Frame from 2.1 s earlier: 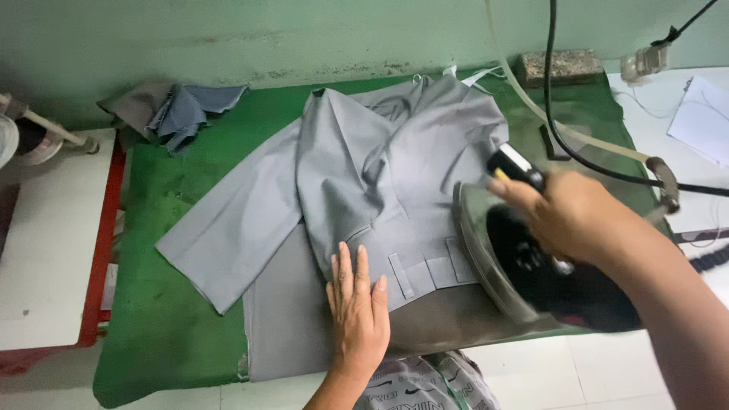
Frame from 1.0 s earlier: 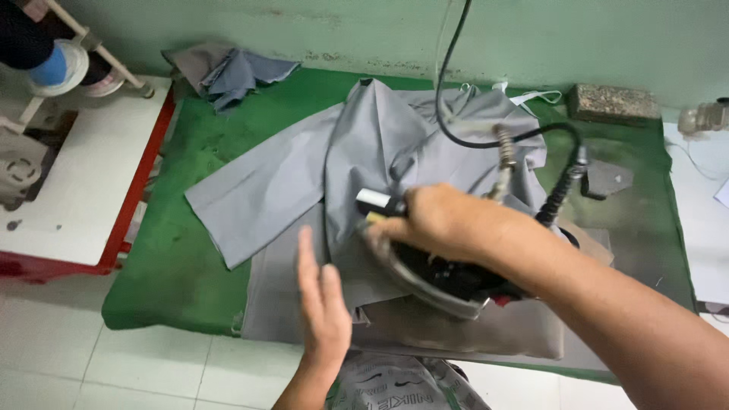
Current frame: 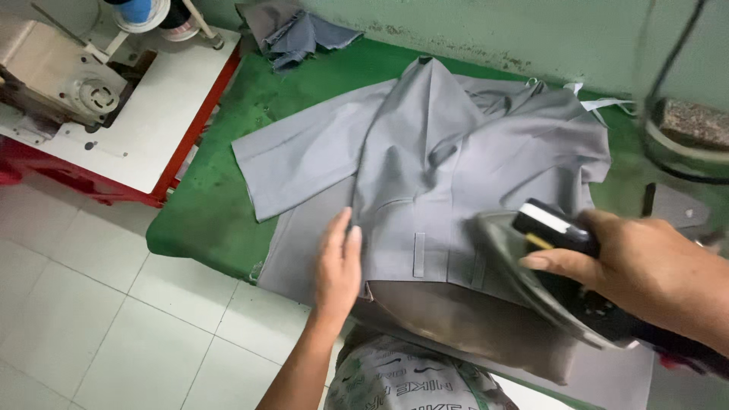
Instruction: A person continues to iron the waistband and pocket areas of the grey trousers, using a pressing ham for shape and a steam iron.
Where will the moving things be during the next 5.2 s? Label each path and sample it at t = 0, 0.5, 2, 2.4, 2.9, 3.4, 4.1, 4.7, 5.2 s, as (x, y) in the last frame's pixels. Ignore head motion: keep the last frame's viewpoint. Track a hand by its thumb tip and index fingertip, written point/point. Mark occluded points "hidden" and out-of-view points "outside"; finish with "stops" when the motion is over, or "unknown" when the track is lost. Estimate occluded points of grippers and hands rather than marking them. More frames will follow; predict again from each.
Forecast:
black and steel steam iron: (581, 285) (433, 257) (565, 296) (579, 352) (451, 280) (546, 317) outside (700, 178) (692, 170)
wooden clapper block: (629, 275) (629, 275) (629, 275) (629, 275) (629, 275) (629, 275) (629, 275) (629, 275) (609, 268)
left hand: (357, 236)/(349, 214) (315, 278)/(317, 268) (399, 242)/(385, 204) (400, 240)/(387, 206) (362, 239)/(353, 204) (400, 248)/(382, 208) (406, 257)/(382, 216) (409, 257)/(388, 222) (406, 249)/(400, 215)
right hand: (531, 266)/(580, 258) (365, 249)/(422, 247) (534, 216)/(576, 266) (554, 281)/(589, 329) (371, 227)/(420, 238) (488, 299)/(529, 288) outside outside (593, 290)/(609, 253)

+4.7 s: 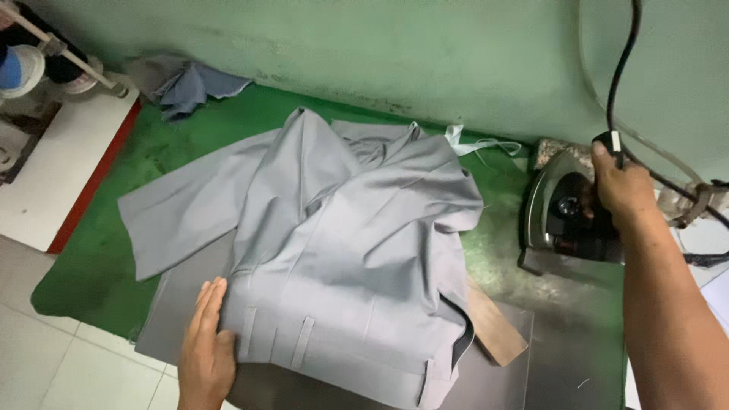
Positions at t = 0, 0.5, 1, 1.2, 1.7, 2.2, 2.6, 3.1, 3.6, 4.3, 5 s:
black and steel steam iron: (573, 211) (554, 207) stops
wooden clapper block: (491, 321) (472, 312) (469, 320) (269, 358) (252, 311) (310, 347) (270, 299) (261, 318) (297, 358) (322, 325) (143, 358)
left hand: (228, 331)/(221, 289) (226, 322)/(232, 283) (229, 315)/(233, 282) (191, 312)/(221, 280) (153, 309)/(185, 264) (232, 326)/(242, 291) (235, 324)/(243, 289) (235, 326)/(240, 290) (232, 324)/(241, 290) (266, 344)/(265, 284) (213, 361)/(200, 325)
right hand: (595, 152)/(596, 189) (469, 331)/(480, 294) (465, 333)/(481, 302) outside/(308, 342) (251, 323)/(243, 288) (313, 370)/(292, 332) (311, 320)/(255, 321) (292, 353)/(245, 347) (295, 381)/(320, 310) (308, 287)/(345, 253) (197, 375)/(130, 338)

